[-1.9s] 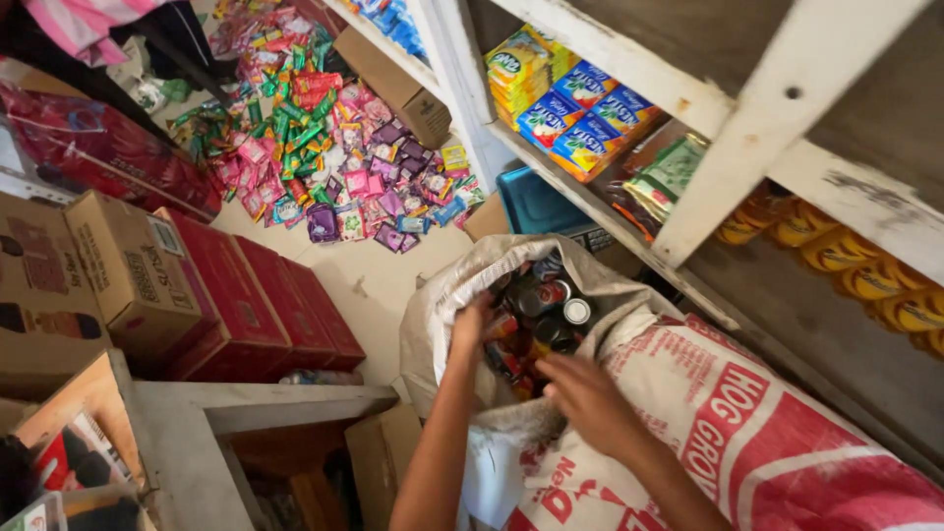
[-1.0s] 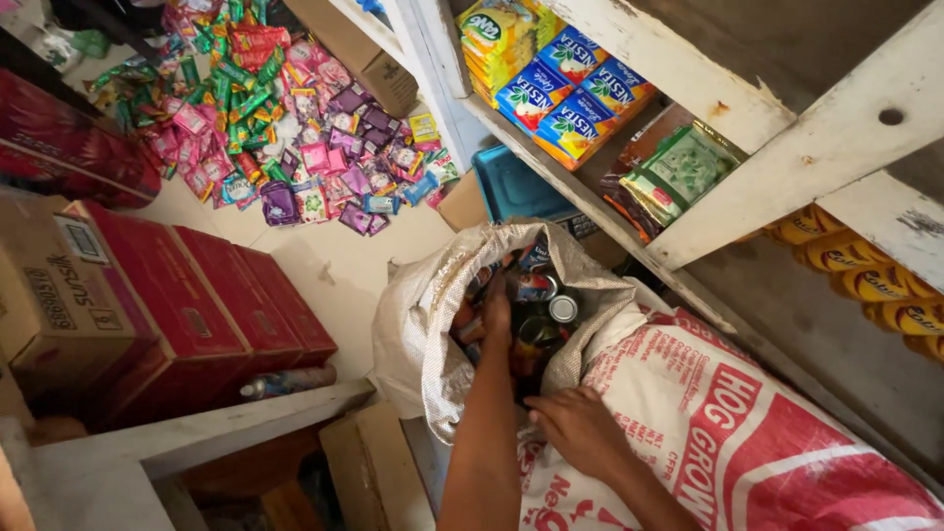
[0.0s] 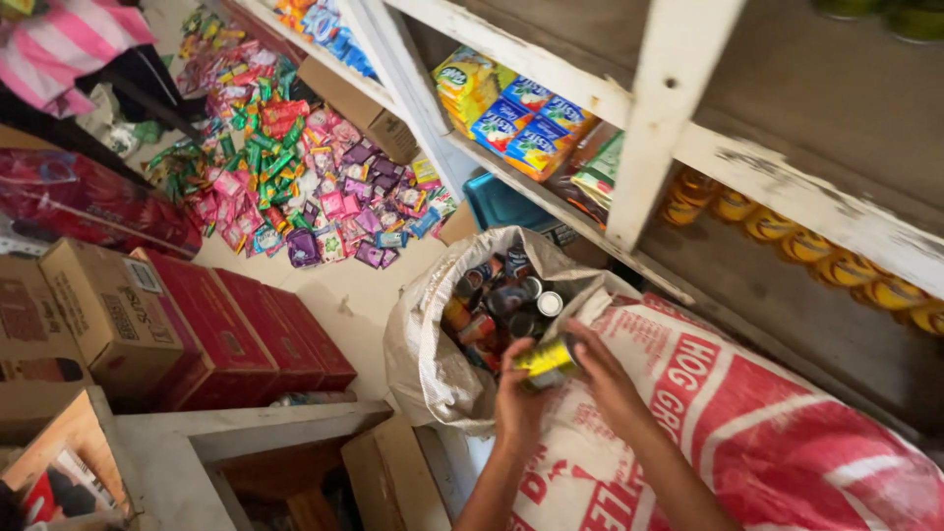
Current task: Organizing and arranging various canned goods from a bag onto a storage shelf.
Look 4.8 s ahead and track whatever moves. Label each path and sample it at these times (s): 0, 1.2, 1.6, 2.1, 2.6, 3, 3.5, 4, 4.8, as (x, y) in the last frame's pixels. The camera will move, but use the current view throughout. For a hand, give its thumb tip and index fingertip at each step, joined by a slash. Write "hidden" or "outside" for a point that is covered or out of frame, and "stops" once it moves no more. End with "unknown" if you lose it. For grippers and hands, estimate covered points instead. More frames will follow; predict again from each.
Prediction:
green can of peas: (547, 361) (626, 414) (697, 416) (703, 426) (790, 421) outside outside outside outside
left hand: (529, 376)/(529, 343) (592, 354)/(614, 359) (673, 404)/(692, 362) (655, 345)/(704, 333) (773, 452)/(794, 374) outside outside outside outside
right hand: (579, 348)/(564, 326) (649, 450)/(628, 381) (686, 416)/(689, 367) (703, 441)/(712, 386) (859, 396)/(793, 371) outside outside outside outside

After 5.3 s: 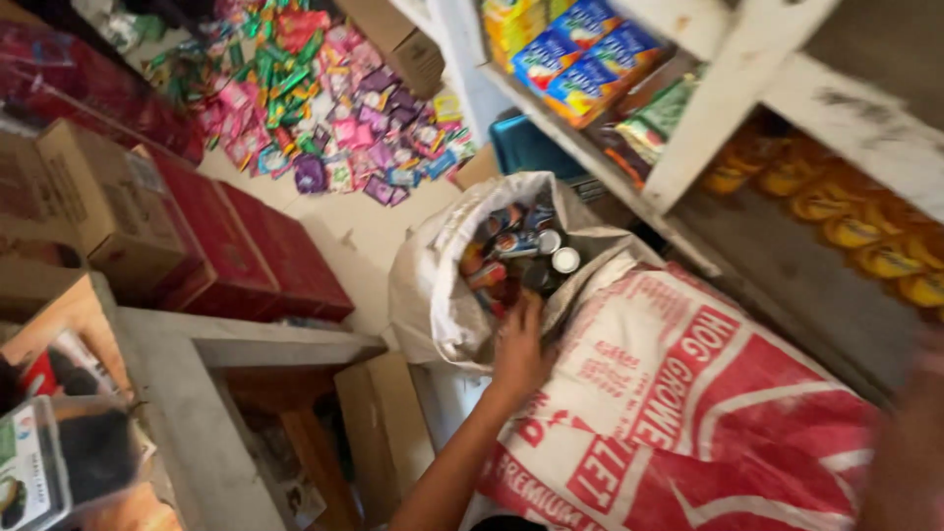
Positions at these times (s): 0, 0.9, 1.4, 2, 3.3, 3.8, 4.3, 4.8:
green can of peas: hidden (511, 290) (538, 285) (596, 323) (743, 396) (739, 366) (764, 402) (801, 377)
left hand: (553, 345)/(537, 303) (512, 344)/(515, 351) (551, 300)/(555, 289) (602, 337)/(602, 293) (746, 424)/(761, 366) (748, 395)/(722, 314) (719, 354)/(766, 369) (756, 350)/(781, 338)

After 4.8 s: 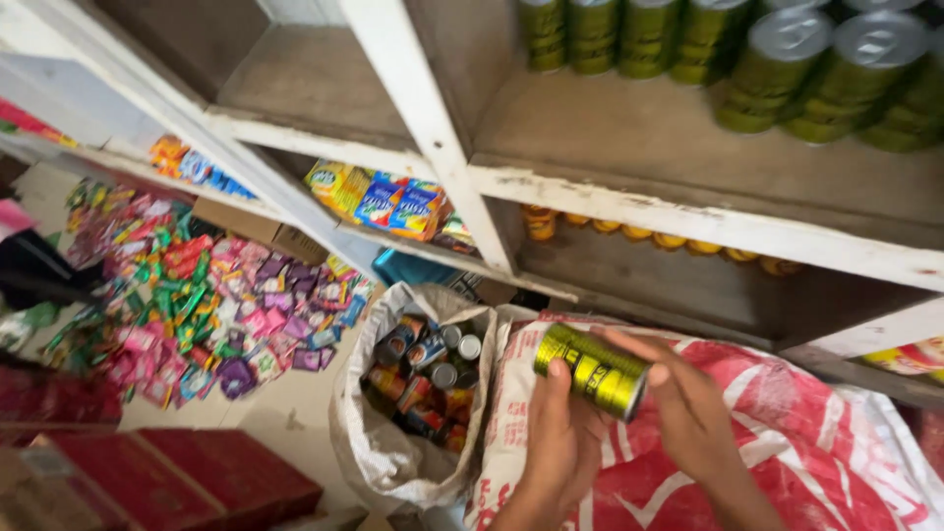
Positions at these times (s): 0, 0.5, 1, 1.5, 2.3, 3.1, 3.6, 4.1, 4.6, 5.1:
green can of peas: (592, 370) (676, 91) (689, 93) (690, 74) hidden hidden hidden hidden hidden (667, 96)
green can of peas: (444, 379) (444, 379) (444, 379) (444, 379) (444, 379) hidden hidden (451, 375) (489, 416) (510, 425)
left hand: (557, 366)/(582, 345) (718, 121)/(652, 68) (687, 145)/(656, 80) (682, 123)/(659, 73) (500, 415)/(467, 377) (484, 369)/(487, 360) (481, 374)/(480, 363) (446, 387)/(431, 368) (461, 403)/(471, 401) (484, 396)/(500, 388)
right hand: (651, 367)/(611, 339) (728, 178)/(721, 136) (712, 182)/(700, 143) (697, 183)/(694, 139) (715, 279)/(688, 287) (483, 408)/(485, 405) (487, 408)/(486, 408) (487, 398)/(470, 382) (486, 436)/(475, 390) (519, 417)/(492, 402)

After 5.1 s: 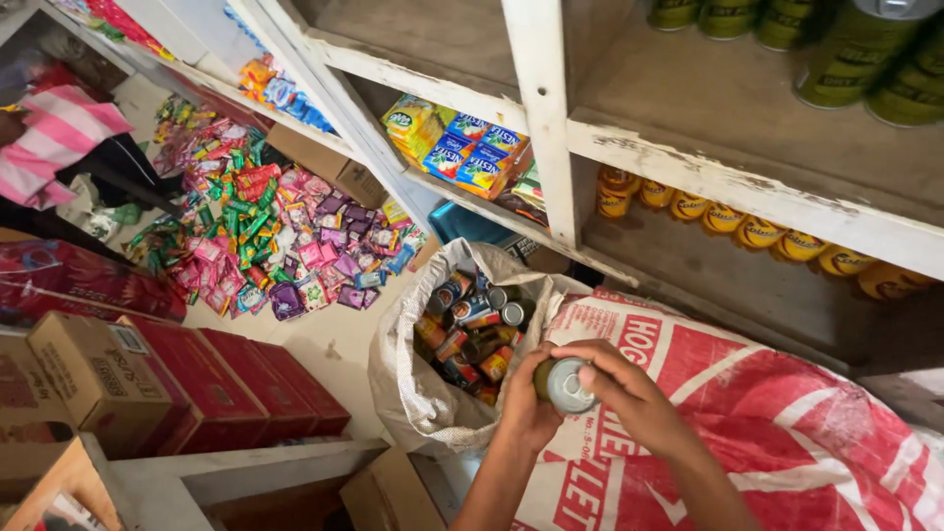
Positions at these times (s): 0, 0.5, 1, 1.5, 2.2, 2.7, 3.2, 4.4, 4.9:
green can of peas: (565, 383) (577, 387) (591, 365) (607, 358) (649, 343) (722, 42) (733, 45) (746, 57) (746, 57)
left hand: (543, 351)/(559, 347) (547, 351)/(559, 358) (607, 394)/(592, 335) (585, 344)/(610, 327) (633, 336)/(656, 315) (754, 90)/outside (725, 104)/(702, 20) (549, 218)/(539, 214) (512, 354)/(499, 326)
right hand: (583, 373)/(556, 355) (592, 369)/(568, 360) (644, 350)/(609, 327) (585, 408)/(606, 351) (638, 393)/(664, 326) (745, 160)/(759, 102) (745, 134)/(750, 93) (783, 131)/(788, 129) (487, 386)/(478, 375)

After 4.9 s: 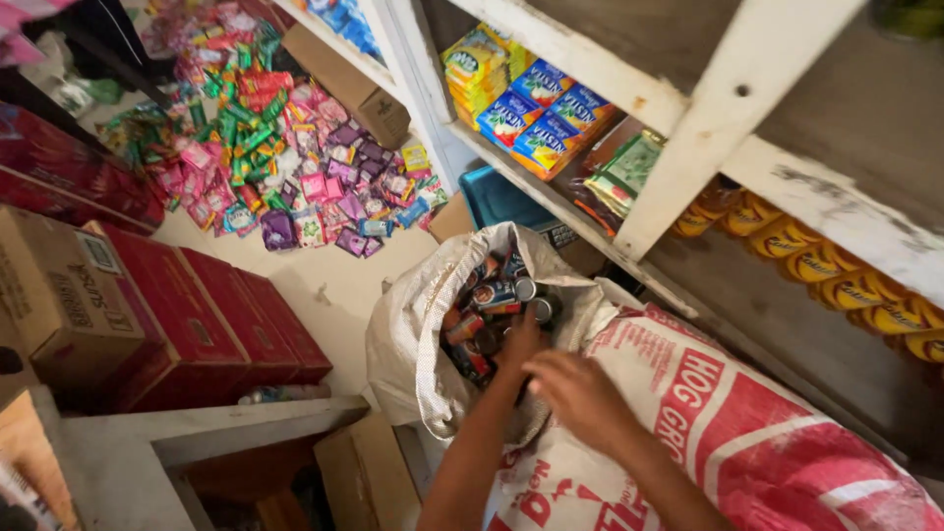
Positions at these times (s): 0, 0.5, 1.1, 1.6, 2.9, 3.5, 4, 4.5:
green can of peas: (540, 310) (543, 308) (577, 369) (700, 464) (838, 486) (912, 529) outside outside
left hand: (541, 334)/(533, 302) (553, 323)/(545, 299) (548, 343)/(561, 346) (634, 385)/(656, 384) (797, 442)/(831, 429) outside/(866, 459) outside (929, 90)/(895, 11)
right hand: (540, 382)/(529, 366) (548, 371)/(544, 358) (584, 380)/(582, 341) (693, 474)/(674, 407) (845, 445)/(779, 420) outside/(863, 444) outside (926, 196)/(938, 142)

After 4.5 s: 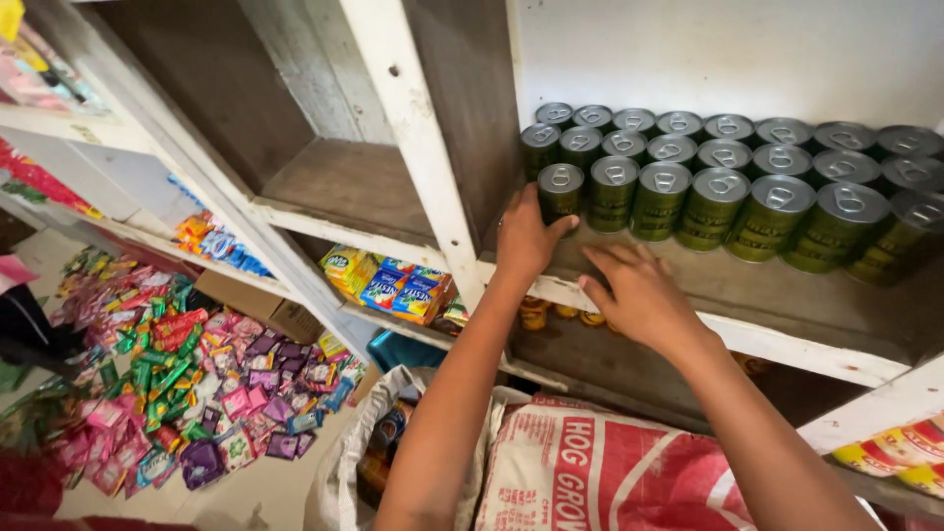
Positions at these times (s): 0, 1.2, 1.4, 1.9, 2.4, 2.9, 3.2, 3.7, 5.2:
green can of peas: hidden hidden hidden hidden hidden (443, 452) (470, 490) (506, 525) (571, 506)
left hand: (575, 224)/(541, 192) (555, 339)/(548, 327) (500, 463)/(499, 459) (451, 487)/(448, 466) (460, 426)/(457, 407) (426, 457)/(430, 441) (448, 477)/(462, 470) (481, 487)/(498, 485) outside/(552, 481)
right hand: (584, 281)/(583, 251) (589, 283)/(589, 259) (596, 292)/(601, 285) (453, 514)/(450, 497) (456, 512)/(457, 497) (459, 456)/(464, 419) (459, 493)/(450, 473) outside/(486, 497) (616, 466)/(590, 460)

